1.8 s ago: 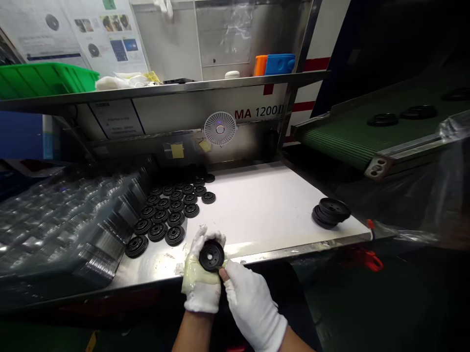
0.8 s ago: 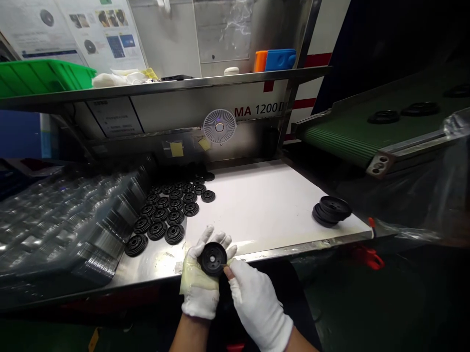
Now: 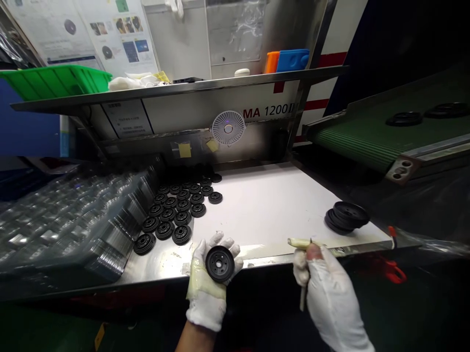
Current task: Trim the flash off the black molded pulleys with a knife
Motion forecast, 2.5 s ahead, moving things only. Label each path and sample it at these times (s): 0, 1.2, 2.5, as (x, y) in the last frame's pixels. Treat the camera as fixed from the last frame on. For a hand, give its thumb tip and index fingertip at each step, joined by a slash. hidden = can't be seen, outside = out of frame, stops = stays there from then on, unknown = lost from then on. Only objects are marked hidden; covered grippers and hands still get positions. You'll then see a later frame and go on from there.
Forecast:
trimming knife: (304, 279) (298, 289) (257, 297)
black molded pulley: (220, 264) (232, 280) (223, 274)
left hand: (209, 238)/(220, 235) (219, 243)/(235, 246) (217, 252)/(218, 249)
right hand: (301, 248)/(290, 251) (286, 269)/(276, 264) (256, 290)/(245, 292)

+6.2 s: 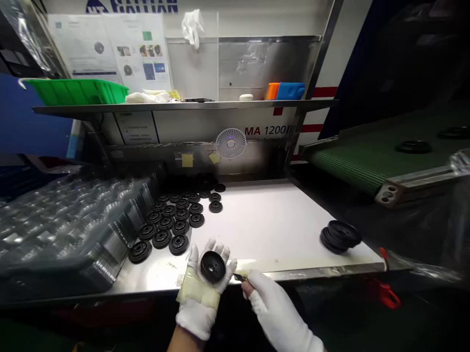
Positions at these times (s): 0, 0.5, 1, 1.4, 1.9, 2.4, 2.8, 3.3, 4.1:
trimming knife: (241, 279) (233, 277) (226, 287) (232, 280) (225, 284) (227, 285) (222, 292) (226, 284) (228, 287)
black molded pulley: (212, 267) (217, 277) stops
left hand: (201, 248)/(210, 241) (212, 252)/(217, 251) (211, 250)/(211, 249) (212, 255)/(216, 247) (208, 255)/(203, 247) (208, 255)/(206, 248) (208, 256)/(205, 246) (209, 252)/(210, 248) (211, 255)/(216, 245)
right hand: (247, 282)/(246, 294) (238, 281)/(239, 292) (230, 289)/(232, 303) (237, 286)/(237, 298) (230, 287)/(231, 302) (232, 290)/(232, 304) (227, 294)/(226, 308) (231, 289)/(233, 303) (233, 292)/(233, 304)

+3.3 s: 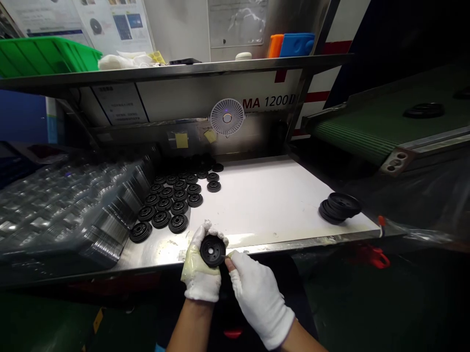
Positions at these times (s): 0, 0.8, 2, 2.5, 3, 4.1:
trimming knife: (225, 257) (227, 259) (230, 259) (231, 258) (231, 260) (236, 276)
right hand: (230, 261)/(232, 273) (232, 264)/(233, 274) (234, 264)/(233, 276) (236, 264)/(236, 273) (236, 265)/(236, 277) (239, 274)/(239, 289)

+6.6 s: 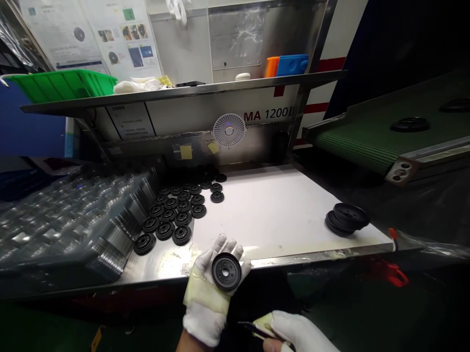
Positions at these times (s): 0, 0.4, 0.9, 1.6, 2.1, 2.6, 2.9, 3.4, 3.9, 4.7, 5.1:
trimming knife: hidden (368, 209) (340, 215) (240, 262) (235, 261) (232, 270) (224, 275) (226, 278) (225, 276) (230, 275) (226, 280)
black molded pulley: (225, 272) (232, 224) (222, 215) (209, 202) stops
black molded pulley: (351, 214) (357, 213) (337, 206) (211, 253) (217, 265) stops
left hand: (213, 254)/(219, 240) (241, 231)/(240, 214) unknown

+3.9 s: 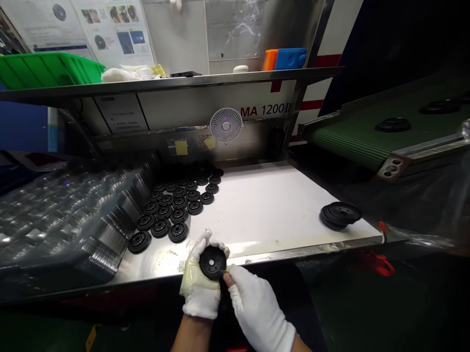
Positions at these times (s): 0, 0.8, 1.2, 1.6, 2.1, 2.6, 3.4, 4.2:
trimming knife: (224, 272) (229, 271) (225, 276) (224, 278) (227, 278) (230, 283) (239, 310) (282, 282)
black molded pulley: (212, 262) (216, 266) (214, 263) (216, 261) (217, 265) (216, 265) (215, 264) (222, 274)
left hand: (208, 240)/(207, 234) (212, 246)/(211, 234) (209, 242)/(208, 231) (211, 242)/(208, 232) (212, 244)/(213, 233) (212, 242)/(210, 240) (205, 244)/(206, 237) (209, 244)/(217, 237)
right hand: (230, 275)/(230, 286) (232, 276)/(233, 288) (230, 278)/(230, 289) (230, 280)/(231, 292) (232, 280)/(233, 291) (233, 284)/(235, 301) (234, 309)/(244, 324) (275, 270)/(265, 260)

